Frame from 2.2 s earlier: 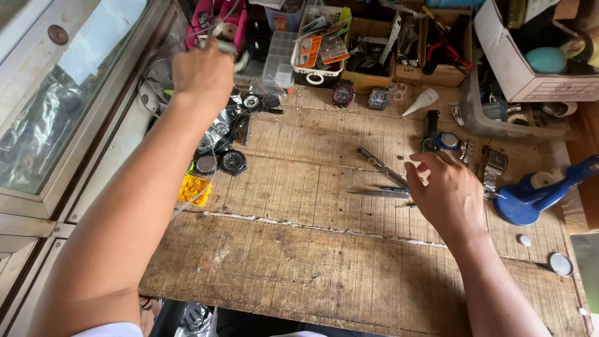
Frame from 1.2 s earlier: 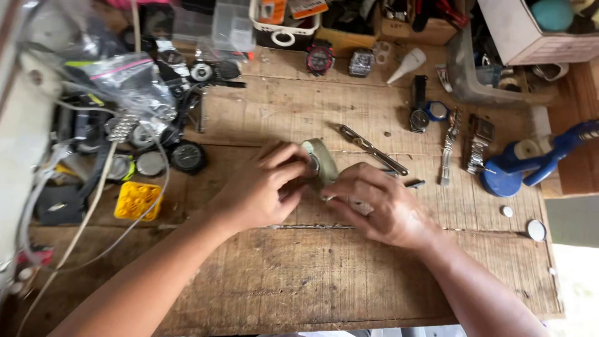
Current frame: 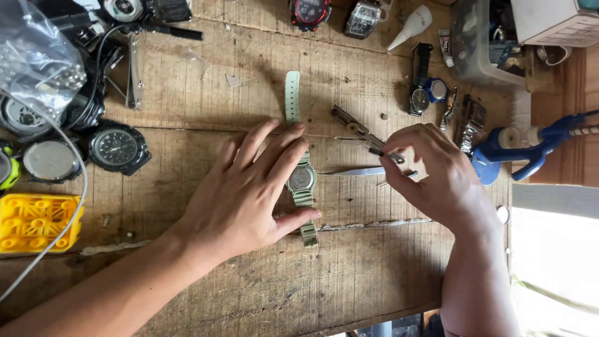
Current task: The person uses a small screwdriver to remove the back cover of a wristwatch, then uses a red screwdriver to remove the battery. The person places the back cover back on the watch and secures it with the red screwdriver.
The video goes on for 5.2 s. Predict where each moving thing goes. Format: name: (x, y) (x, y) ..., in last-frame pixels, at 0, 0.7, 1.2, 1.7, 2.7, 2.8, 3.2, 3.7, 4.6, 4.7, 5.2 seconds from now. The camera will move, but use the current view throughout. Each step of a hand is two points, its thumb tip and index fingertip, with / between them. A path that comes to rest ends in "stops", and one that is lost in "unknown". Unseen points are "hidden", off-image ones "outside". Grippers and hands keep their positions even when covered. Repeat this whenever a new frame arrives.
small black screwdriver: (377, 153) (332, 182) (330, 184) (328, 187) (327, 190) (327, 190) (325, 189) (327, 186) (317, 193) (323, 191) (316, 190)
right hand: (389, 159)/(389, 151) (347, 179)/(347, 172) (344, 184)/(348, 174) (338, 191)/(348, 181) (335, 188)/(345, 185) (334, 190)/(347, 186) (330, 190)/(349, 188) (328, 187)/(337, 179) (326, 205)/(326, 198) (329, 197)/(327, 180) (327, 195)/(321, 184)

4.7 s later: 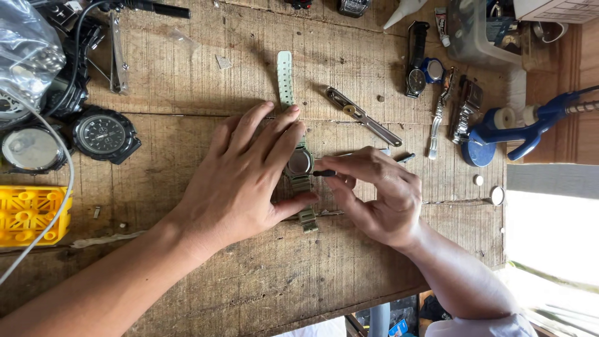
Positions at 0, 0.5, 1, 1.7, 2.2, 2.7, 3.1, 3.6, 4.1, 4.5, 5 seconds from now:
small black screwdriver: (324, 173) (317, 173) (333, 150) (325, 149) (320, 152) (314, 157) (318, 155) (317, 157) (317, 156) (317, 156) (322, 148)
left hand: (316, 208)/(297, 123) (316, 211)/(296, 125) (321, 214)/(304, 133) (320, 214)/(301, 135) (319, 214)/(302, 134) (318, 215)/(301, 135) (318, 214)/(301, 135) (318, 213)/(302, 133) (318, 211)/(301, 134) (317, 212)/(301, 133) (318, 216)/(304, 137)
right hand: (330, 180)/(328, 161) (327, 178)/(321, 166) (344, 155)/(348, 134) (331, 151)/(333, 136) (328, 152)/(326, 137) (328, 157)/(315, 149) (324, 155)/(327, 137) (321, 162)/(328, 149) (320, 160)/(328, 155) (318, 162)/(327, 149) (332, 150)/(340, 119)

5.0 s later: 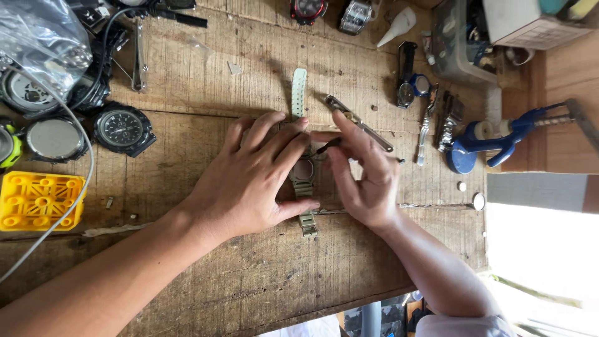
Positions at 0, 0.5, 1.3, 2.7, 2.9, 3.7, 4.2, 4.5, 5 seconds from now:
small black screwdriver: (327, 146) (325, 142) (312, 146) (303, 149) (304, 155) (306, 156) (307, 156) (306, 149) (305, 151)
left hand: (320, 211)/(309, 137) (320, 211)/(303, 137) (320, 211)/(296, 127) stops
right hand: (334, 149)/(344, 119) (334, 149)/(340, 131) (317, 154)/(325, 140) (312, 150)/(306, 139) (303, 160)/(309, 148) (318, 153)/(313, 149) (308, 164)/(312, 147) (320, 155)/(321, 141) (307, 157)/(312, 143)

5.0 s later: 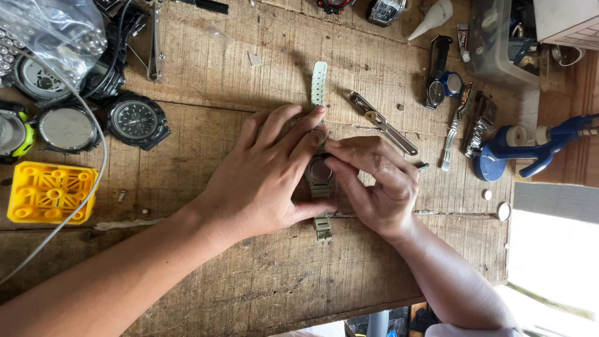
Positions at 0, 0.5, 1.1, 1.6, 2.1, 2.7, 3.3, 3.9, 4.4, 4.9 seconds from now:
small black screwdriver: (327, 155) (337, 171) (326, 178) (327, 179) stops
right hand: (328, 162)/(335, 148) (345, 174)/(348, 163) (332, 180)/(336, 168) (334, 182)/(337, 170) (331, 180)/(337, 171) (329, 202)/(332, 193) (331, 196)/(346, 185) (330, 191)/(326, 176) (326, 197)/(339, 164) (332, 199)/(335, 186)

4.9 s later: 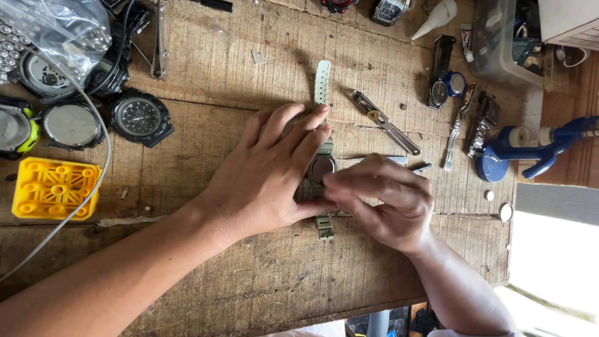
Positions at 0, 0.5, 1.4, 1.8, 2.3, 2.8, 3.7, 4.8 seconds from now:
small black screwdriver: (330, 181) (327, 179) (333, 177) (336, 177) (336, 176) (342, 174) (352, 171) (331, 180)
right hand: (334, 197)/(336, 184) (334, 184)/(337, 173) (335, 187)/(336, 166) (337, 189)/(346, 153) (339, 185)/(338, 159) (342, 185)/(328, 173) (365, 170)/(352, 155) (317, 186)/(331, 183)

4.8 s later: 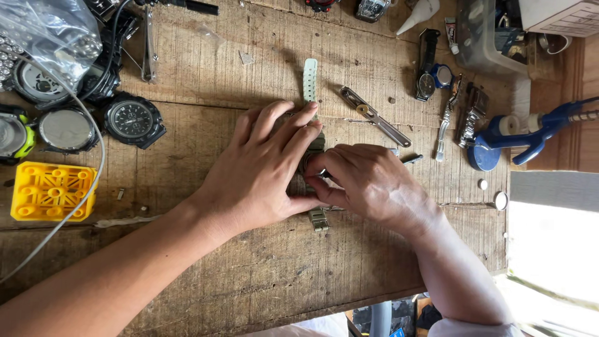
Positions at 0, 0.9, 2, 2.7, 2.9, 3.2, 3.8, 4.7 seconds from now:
pale green wristwatch: (310, 163) (315, 168) (318, 171) (314, 171) stops
left hand: (320, 208)/(314, 126) (320, 219)/(322, 131) (321, 224)/(323, 129) stops
right hand: (309, 181)/(322, 177) (309, 186)/(323, 185) (339, 174)/(330, 155) (334, 179)/(330, 162) (332, 177)/(328, 163) (331, 178)/(326, 164) (333, 189)/(327, 180) (330, 191)/(324, 170)

